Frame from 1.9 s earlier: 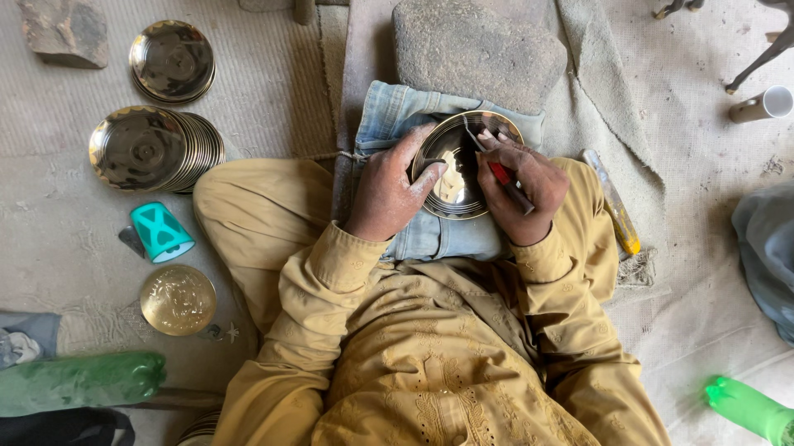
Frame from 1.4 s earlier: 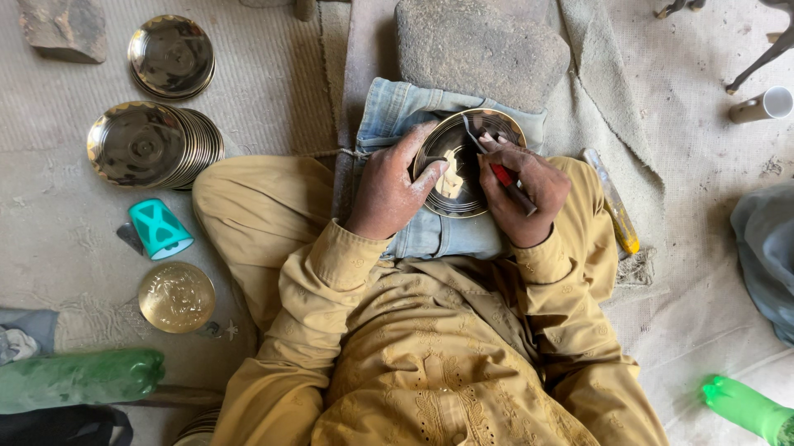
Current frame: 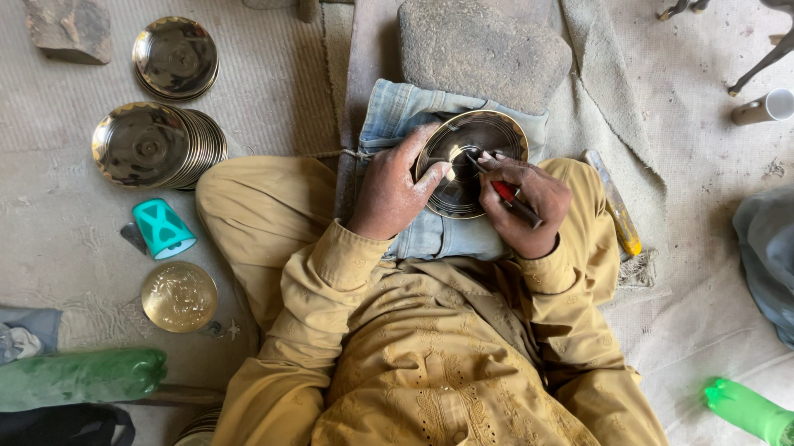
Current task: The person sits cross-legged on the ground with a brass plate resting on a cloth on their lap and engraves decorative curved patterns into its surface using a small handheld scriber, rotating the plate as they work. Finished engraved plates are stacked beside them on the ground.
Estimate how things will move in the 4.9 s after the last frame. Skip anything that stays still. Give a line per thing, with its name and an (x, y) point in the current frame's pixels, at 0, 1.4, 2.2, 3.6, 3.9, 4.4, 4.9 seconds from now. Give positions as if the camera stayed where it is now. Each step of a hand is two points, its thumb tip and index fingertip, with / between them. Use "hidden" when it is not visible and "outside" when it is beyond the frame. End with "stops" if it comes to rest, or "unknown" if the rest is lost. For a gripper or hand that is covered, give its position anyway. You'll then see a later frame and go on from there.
round brass plate: (471, 164) (478, 161) hidden (529, 171) (520, 179) (521, 174) (518, 161)
metal scriber with red grip: (504, 191) (510, 204) (511, 215) (607, 208) (587, 210) (588, 204) (609, 214)
right hand: (487, 179)/(493, 172) (494, 196)/(496, 185) (492, 207)/(495, 204) (595, 191)/(604, 190) (581, 189)/(592, 188) (577, 182)/(588, 183) (586, 193)/(603, 195)

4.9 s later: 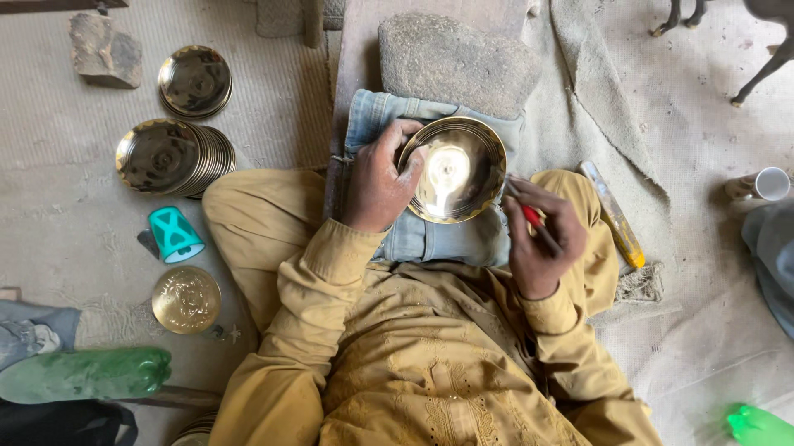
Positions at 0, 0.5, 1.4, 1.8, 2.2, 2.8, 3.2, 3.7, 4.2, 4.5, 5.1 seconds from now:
round brass plate: (452, 170) (458, 182) (453, 194) (452, 195) (452, 195) (452, 194) (451, 195) (449, 196) (446, 192) (444, 194) (440, 199)
metal scriber with red grip: (532, 216) (477, 188) (478, 200) (479, 201) (475, 204) (475, 204) (473, 209) (472, 212) (500, 211) (491, 198) (481, 198)
left hand: (425, 150)/(419, 130) (439, 174)/(430, 136) (432, 187)/(427, 149) (432, 186)/(427, 149) (431, 186)/(426, 149) (430, 186)/(425, 151) (428, 186)/(425, 149) (427, 186)/(423, 148) (423, 177)/(426, 146) stops
right hand: (513, 198)/(525, 198) (463, 176)/(478, 181) (462, 184)/(478, 190) (463, 184)/(478, 190) (459, 188)/(472, 191) (455, 192)/(468, 192) (455, 199)/(464, 198) (456, 207)/(462, 203) (475, 203)/(487, 200) (470, 185)/(478, 181) (462, 179)/(475, 183)

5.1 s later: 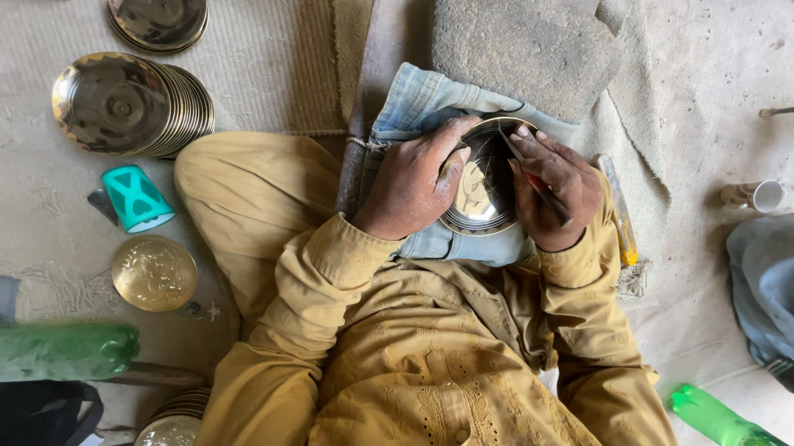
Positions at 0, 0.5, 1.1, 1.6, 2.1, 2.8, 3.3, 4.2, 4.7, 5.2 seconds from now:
round brass plate: (486, 176) (489, 176) (488, 176) (489, 177) (488, 177) (487, 177) (481, 178) (510, 164) (503, 166) (494, 163)
metal scriber with red grip: (535, 181) (533, 176) (534, 175) (536, 180) (537, 187) (534, 190) (531, 193) (574, 132) (556, 208) (557, 184)
left hand: (463, 153)/(478, 117) (463, 155)/(473, 117) (465, 153)/(472, 118) (463, 154)/(469, 119) (465, 154)/(468, 120) (462, 154)/(464, 120) (458, 153)/(461, 119) (465, 151)/(459, 131) (456, 152)/(455, 127) (472, 140)/(471, 118)
right hand: (513, 155)/(533, 163) (513, 157)/(534, 155) (515, 157)/(535, 156) (517, 163)/(537, 165) (520, 173)/(537, 171) (515, 177)/(535, 175) (512, 183)/(529, 177) (541, 136)/(562, 129) (538, 198)/(553, 199) (535, 176)/(553, 174)

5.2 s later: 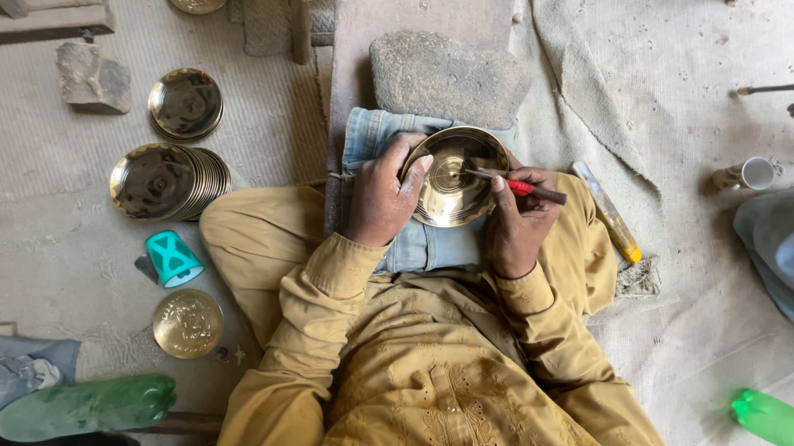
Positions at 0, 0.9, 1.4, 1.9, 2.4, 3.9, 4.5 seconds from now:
metal scriber with red grip: (519, 187) (480, 189) (486, 191) (488, 193) (484, 194) (479, 199) (479, 201)
left hand: (428, 158)/(424, 141) (433, 169)/(434, 138) (436, 177)/(435, 141) stops
right hand: (497, 183)/(513, 179) (466, 172)/(479, 176) (470, 173)/(489, 181) (470, 173)/(489, 183) (468, 175)/(485, 184) (462, 189)/(476, 190) (462, 195)/(471, 192)

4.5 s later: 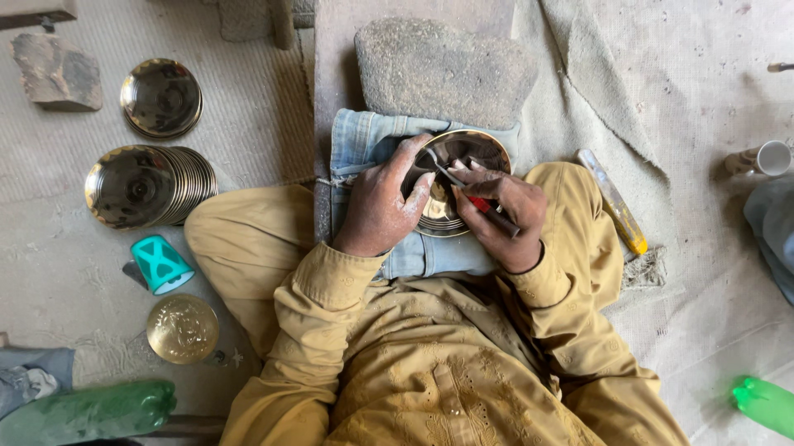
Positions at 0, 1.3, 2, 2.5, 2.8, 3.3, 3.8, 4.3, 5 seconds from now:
metal scriber with red grip: (478, 201) (519, 184) (487, 190) (489, 185) (491, 187) (491, 184) (493, 185) (496, 191) (498, 195)
right hand: (460, 194)/(469, 192) (497, 171)/(504, 169) (467, 171)/(475, 171) (468, 168)/(481, 164) (468, 164)/(482, 164) (470, 163)/(484, 163) (473, 167)/(487, 165) (476, 172)/(491, 170) (481, 177)/(496, 180)

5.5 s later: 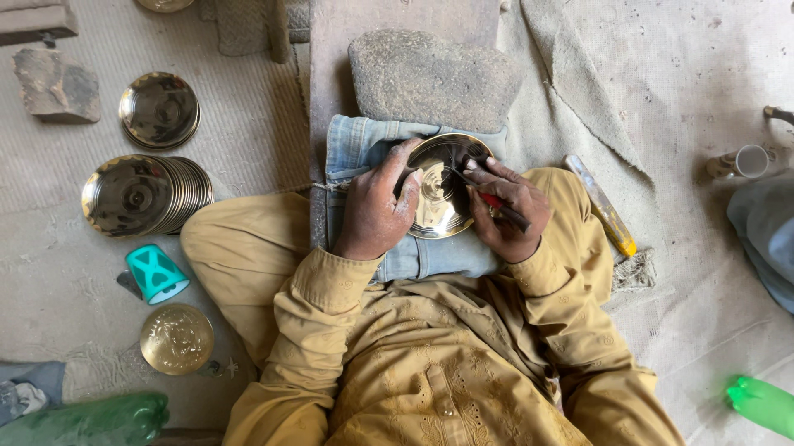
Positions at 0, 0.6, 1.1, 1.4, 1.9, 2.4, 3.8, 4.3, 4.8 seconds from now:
metal scriber with red grip: (489, 198) (526, 211) (520, 153) (534, 192) (480, 198) (477, 194) (479, 197) (474, 198) (469, 201)
left hand: (418, 173)/(417, 138) (412, 170)/(413, 143) (422, 168)/(421, 157) (422, 168)/(420, 149) (424, 176)/(421, 141) (434, 185)/(422, 143) stops
right hand: (475, 186)/(489, 189) (503, 207)/(518, 206) (494, 149)/(514, 145) (511, 180)/(525, 182) (464, 181)/(480, 187) (461, 174)/(479, 185) (461, 177)/(478, 186) (457, 181)/(474, 188) (453, 192)/(467, 196)

